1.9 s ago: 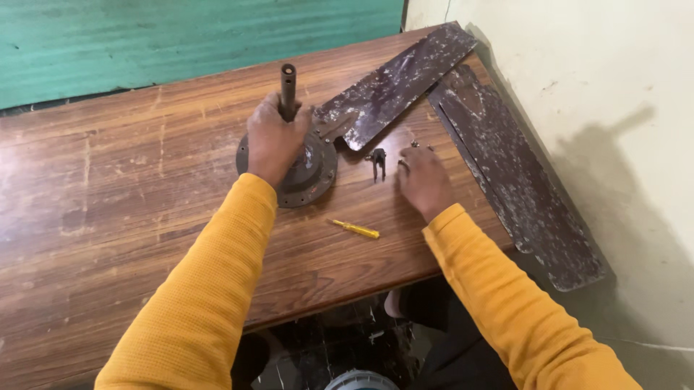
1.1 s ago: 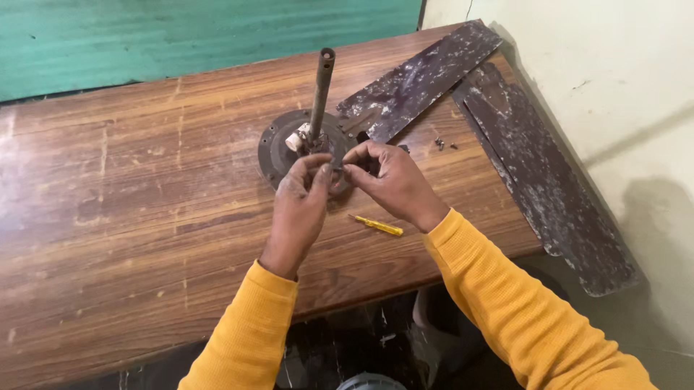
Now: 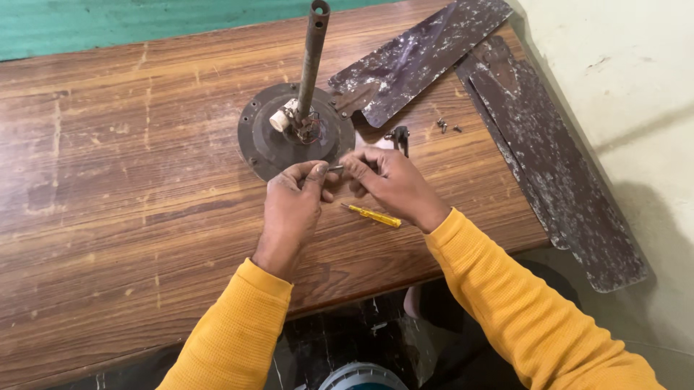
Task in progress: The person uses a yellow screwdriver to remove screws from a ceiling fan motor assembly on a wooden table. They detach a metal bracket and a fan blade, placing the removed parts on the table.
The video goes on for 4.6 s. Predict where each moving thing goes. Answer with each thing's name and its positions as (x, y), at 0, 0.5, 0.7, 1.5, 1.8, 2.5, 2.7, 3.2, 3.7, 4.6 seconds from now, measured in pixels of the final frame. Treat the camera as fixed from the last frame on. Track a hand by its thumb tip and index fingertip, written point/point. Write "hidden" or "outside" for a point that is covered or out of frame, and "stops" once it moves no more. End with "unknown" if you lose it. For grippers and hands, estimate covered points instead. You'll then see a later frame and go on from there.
ceiling fan motor with downrod and blade: (298, 128) (298, 128) (298, 128) (298, 128) (298, 128) (298, 128) (298, 128) (298, 128) (298, 128) (270, 144)
black metal shackle bracket: (400, 139) (400, 139) (400, 139) (405, 116) (394, 9) outside (312, 6) (308, 3) (319, 19) (318, 23)
metal bolt: (334, 167) (318, 171) (321, 164) (323, 139) (330, 102) (327, 81) (325, 75) (320, 68) (325, 63) hidden
left hand: (324, 165)/(328, 167) (300, 158)/(309, 177) (312, 165)/(313, 165) (329, 156)/(322, 153) (345, 129)/(332, 122) (341, 105)/(327, 100) (338, 101)/(323, 96) (335, 94)/(322, 90) (344, 78)/(308, 59) (329, 67)/(314, 77)
right hand: (346, 169)/(339, 161) (368, 172)/(374, 168) (386, 186)/(390, 184) (394, 124)/(401, 108) (392, 8)/(386, 5) (317, 31)/outside (318, 36)/(318, 6) (329, 29)/(324, 4) (335, 42)/(328, 12) (332, 43)/(328, 12)

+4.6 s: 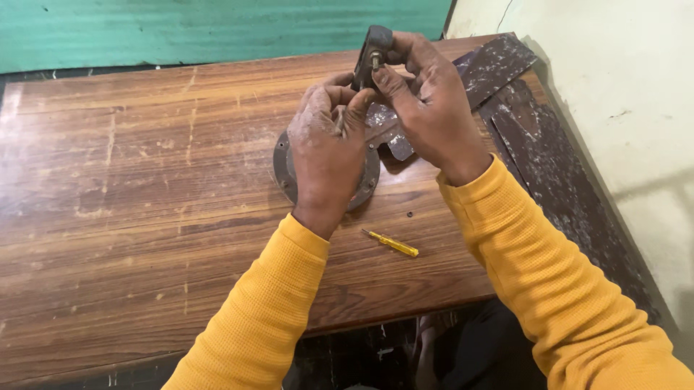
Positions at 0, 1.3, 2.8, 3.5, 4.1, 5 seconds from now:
ceiling fan motor with downrod and blade: (314, 158) (335, 163) (328, 149) (322, 147) (324, 149) (326, 152)
black metal shackle bracket: (372, 56) (370, 54) (275, 43) (271, 44) (277, 46) (289, 50)
small metal nut: (410, 214) (410, 214) hidden (291, 45) hidden hidden
left hand: (371, 93)/(356, 101) (363, 85)/(357, 52) (275, 74)/(283, 47) (271, 73)/(274, 46) (280, 76)/(276, 43) (289, 77)/(284, 48)
right hand: (377, 73)/(374, 45) (376, 86)/(371, 34) (332, 69)/(319, 53) (294, 42)/(283, 40) (285, 28)/(294, 63) outside/(313, 14)

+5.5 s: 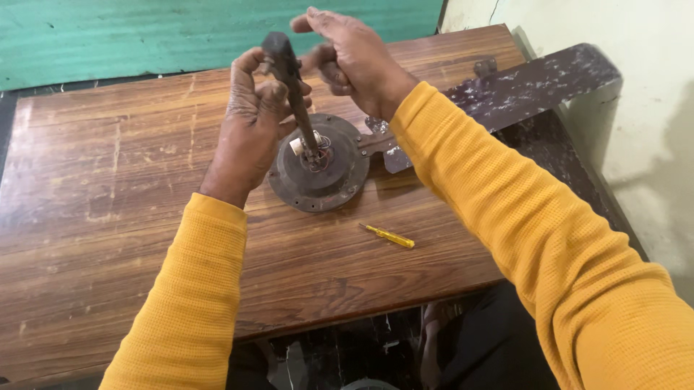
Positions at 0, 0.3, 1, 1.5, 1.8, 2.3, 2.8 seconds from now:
black metal shackle bracket: (281, 56) (279, 55) (286, 58) (287, 57) (290, 57) (298, 58) (296, 58)
left hand: (281, 86)/(272, 54) (283, 84)/(271, 54) (289, 87)/(275, 56) (292, 87)/(277, 56) (294, 87)/(279, 56) (301, 88)/(287, 57) (298, 89)/(286, 59)
right hand: (318, 12)/(298, 30) (318, 16)/(296, 34) (323, 14)/(305, 30) (331, 19)/(311, 32) (326, 25)/(307, 32) (312, 52)/(299, 39) (308, 50)/(292, 46)

